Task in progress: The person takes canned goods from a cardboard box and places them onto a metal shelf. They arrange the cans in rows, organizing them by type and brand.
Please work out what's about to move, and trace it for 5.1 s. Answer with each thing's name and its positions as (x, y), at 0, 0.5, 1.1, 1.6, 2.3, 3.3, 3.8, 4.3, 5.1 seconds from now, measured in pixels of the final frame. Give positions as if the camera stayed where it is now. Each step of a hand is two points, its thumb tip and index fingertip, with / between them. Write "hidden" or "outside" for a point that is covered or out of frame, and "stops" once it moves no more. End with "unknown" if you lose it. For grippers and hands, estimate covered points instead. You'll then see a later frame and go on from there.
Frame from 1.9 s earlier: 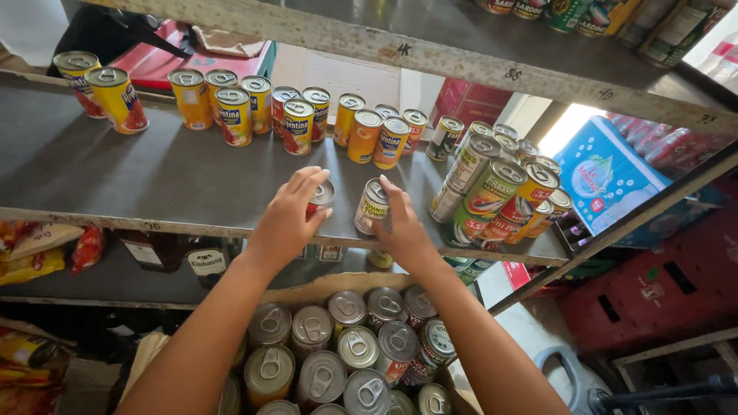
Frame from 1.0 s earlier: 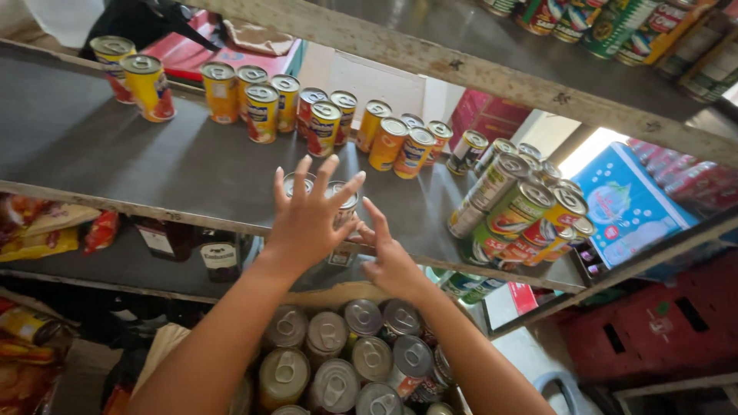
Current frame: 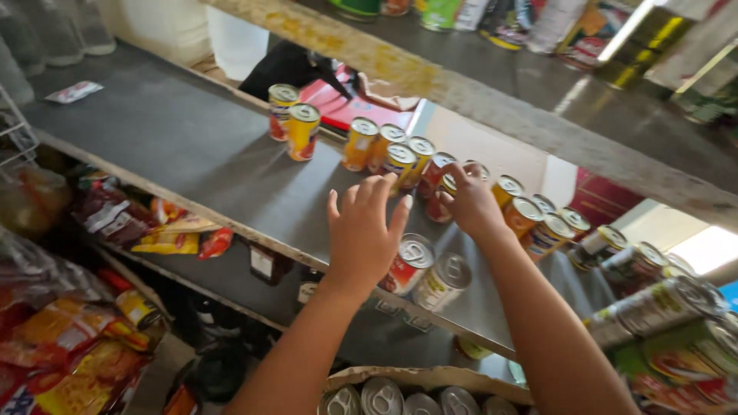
wide red Uni Pak can: (406, 264) (406, 264) (406, 264) (406, 264) (401, 251) (320, 216) stops
white and green Young's Town can: (443, 281) (443, 281) (443, 281) (443, 281) (442, 269) (348, 232) (356, 230) stops
yellow Argentina can: (445, 196) (382, 190) (373, 177) (361, 172) stops
red Uni Pak can: (435, 174) (433, 180) (432, 187) (497, 264) (476, 293) (417, 261) (390, 245) stops
orange-yellow can: (520, 218) (520, 218) (520, 218) (520, 218) (520, 218) (520, 218) (525, 212) (468, 201) (387, 184)
orange and blue Argentina can: (547, 235) (547, 235) (547, 235) (547, 235) (547, 235) (547, 235) (546, 234) (488, 219) (417, 190)
left hand: (410, 203)/(392, 176) (391, 211)/(384, 169) (387, 192)/(379, 158) (401, 201)/(381, 162) (446, 297)/(466, 262) (419, 240)/(437, 197) (537, 242)/(545, 209) (480, 206)/(480, 183) (517, 198)/(531, 179)
right hand: (438, 196)/(443, 167) (408, 188)/(402, 166) (432, 211)/(431, 183) (498, 261)/(515, 232) (476, 315)/(492, 282) (552, 237)/(568, 211) (537, 240)/(573, 218) (494, 221)/(513, 201) (561, 209)/(584, 190)

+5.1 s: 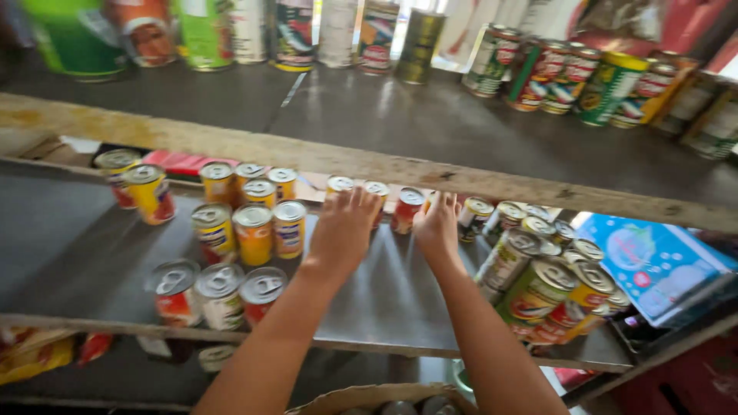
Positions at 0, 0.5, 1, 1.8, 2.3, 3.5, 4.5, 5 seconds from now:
red Uni Pak squid can: (407, 210) (427, 216) (408, 226) (362, 295) (349, 304) hidden (340, 295) (340, 295)
orange-red 555 can: (436, 210) (446, 217) (440, 221) (389, 301) (386, 303) (404, 321) outside outside
left hand: (366, 220)/(373, 198) (419, 231)/(423, 207) (417, 241)/(419, 229) (375, 313)/(365, 285) (359, 333)/(360, 296) (379, 352)/(368, 285) outside outside
right hand: (422, 211)/(434, 189) (435, 231)/(443, 205) (430, 238)/(431, 226) (380, 306)/(393, 278) (382, 324)/(390, 277) (401, 339)/(419, 294) outside outside

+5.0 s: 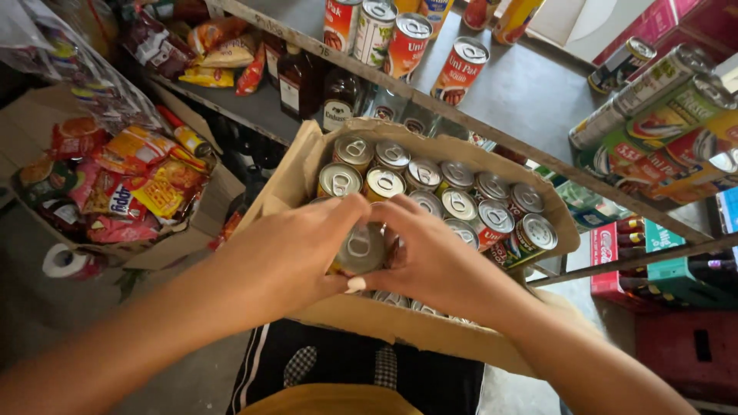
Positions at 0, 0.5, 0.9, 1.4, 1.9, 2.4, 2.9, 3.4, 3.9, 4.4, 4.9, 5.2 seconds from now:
red Uni Pak squid can: (460, 71) (460, 71) (460, 71) (460, 71) (460, 71) (472, 68) (482, 67) (521, 16) (558, 136) (468, 263) (425, 275) (402, 289)
orange-red 555 can: (359, 248) (341, 258) (344, 264) stops
left hand: (357, 287)/(361, 220) (312, 279)/(323, 263) (355, 181)/(371, 153) (475, 12)/(481, 4) (471, 51)/(480, 33) (482, 71)/(485, 31) (495, 62)/(494, 21) (544, 11)/outside (603, 134)/(626, 27) (488, 275)/(493, 203) (427, 301)/(443, 244) (385, 307)/(404, 275)
right hand: (360, 282)/(354, 222) (342, 288)/(342, 233) (396, 242)/(388, 185) (511, 58)/(517, 40) (493, 84)/(501, 57) (476, 93)/(504, 39) (478, 77)/(501, 51) (526, 34)/outside (561, 161)/(590, 105) (478, 298)/(481, 237) (474, 294)/(452, 267) (450, 317)/(419, 306)

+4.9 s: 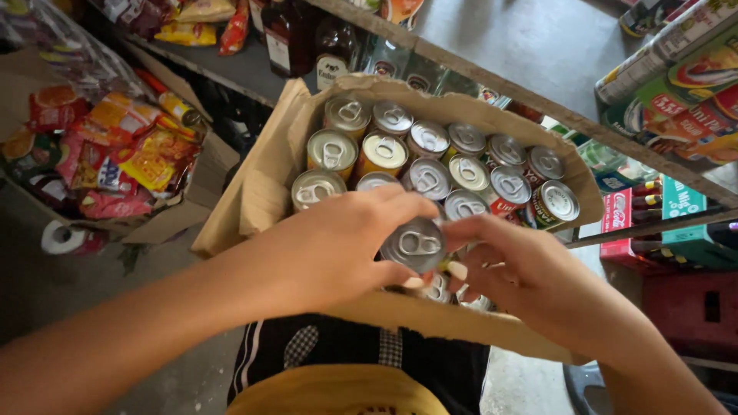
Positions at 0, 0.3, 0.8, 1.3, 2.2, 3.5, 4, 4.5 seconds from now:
red Uni Pak can: (402, 9) (402, 9) (402, 9) (402, 9) outside outside outside (552, 249)
red Uni Pak squid can: (414, 251) (389, 269) (428, 285) stops
left hand: (413, 285)/(432, 218) (368, 289)/(390, 253) (329, 272)/(366, 229) outside outside outside outside (543, 242)/(557, 226)
right hand: (468, 273)/(444, 242) (443, 296)/(409, 284) (413, 297)/(388, 285) (499, 65)/(472, 26) outside outside outside (566, 265)/(582, 220)

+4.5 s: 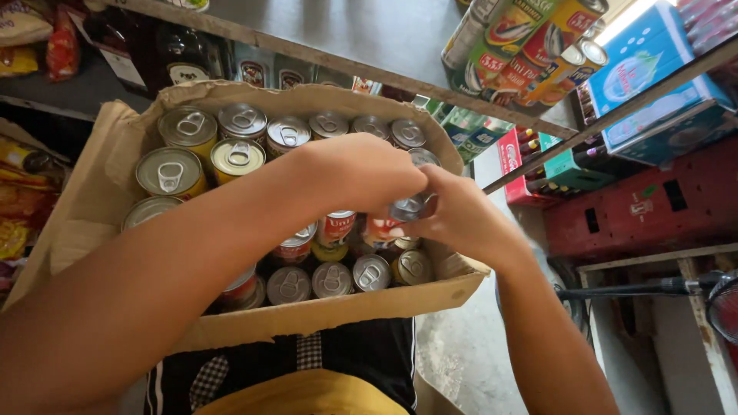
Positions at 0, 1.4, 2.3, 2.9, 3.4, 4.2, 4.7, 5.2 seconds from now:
red Uni Pak can: (395, 217) (373, 209) stops
green Fresca can: (515, 20) (515, 20) (511, 18) (524, 16) (618, 7) (462, 199) (427, 219) (418, 218)
left hand: (378, 213)/(388, 195) (395, 152)/(416, 107) (506, 20)/outside (511, 24)/outside (609, 48)/outside (456, 221)/(457, 168) (388, 258)/(431, 194) (374, 222)/(392, 203)
right hand: (401, 229)/(408, 186) (425, 188)/(431, 148) (538, 12)/outside (540, 20)/outside (618, 34)/outside (450, 212)/(467, 163) (421, 237)/(432, 189) (415, 235)/(429, 189)

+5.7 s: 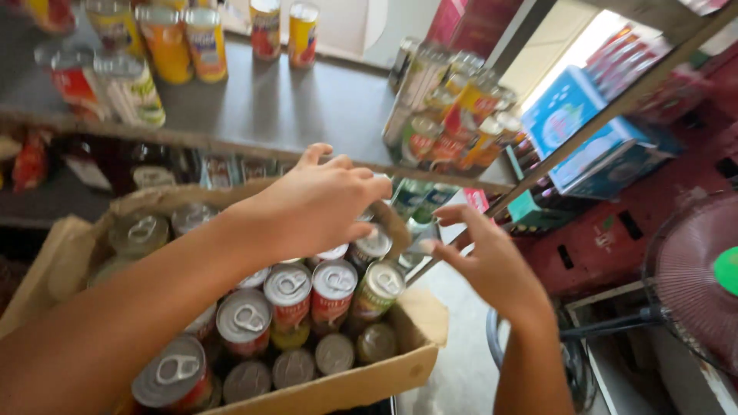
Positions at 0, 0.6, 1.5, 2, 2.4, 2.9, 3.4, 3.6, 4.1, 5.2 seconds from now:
yellow and red 555 can: (473, 104) (466, 97) (551, 99) (450, 249) (400, 303) (402, 309) (394, 310) (396, 316) (396, 316) hidden
white and green labeled can: (422, 78) (422, 78) (422, 78) (422, 78) (422, 78) (422, 78) (422, 78) (422, 78) (422, 78) (430, 66)
left hand: (367, 241)/(381, 205) (454, 98)/(456, 64) (514, 135)/(555, 66) (436, 288)/(438, 204) (389, 331)/(396, 263) (382, 324)/(393, 281) (377, 320)/(403, 271) (390, 289)/(408, 229) (407, 125)/(399, 69) (418, 93)/(413, 31)
right hand: (430, 248)/(442, 216) (476, 116)/(500, 92) (569, 123)/(569, 98) (462, 281)/(464, 218) (396, 328)/(390, 272) (408, 329)/(411, 295) (410, 312)/(402, 277) (422, 282)/(422, 242) (464, 121)/(482, 87) (425, 89)/(437, 61)

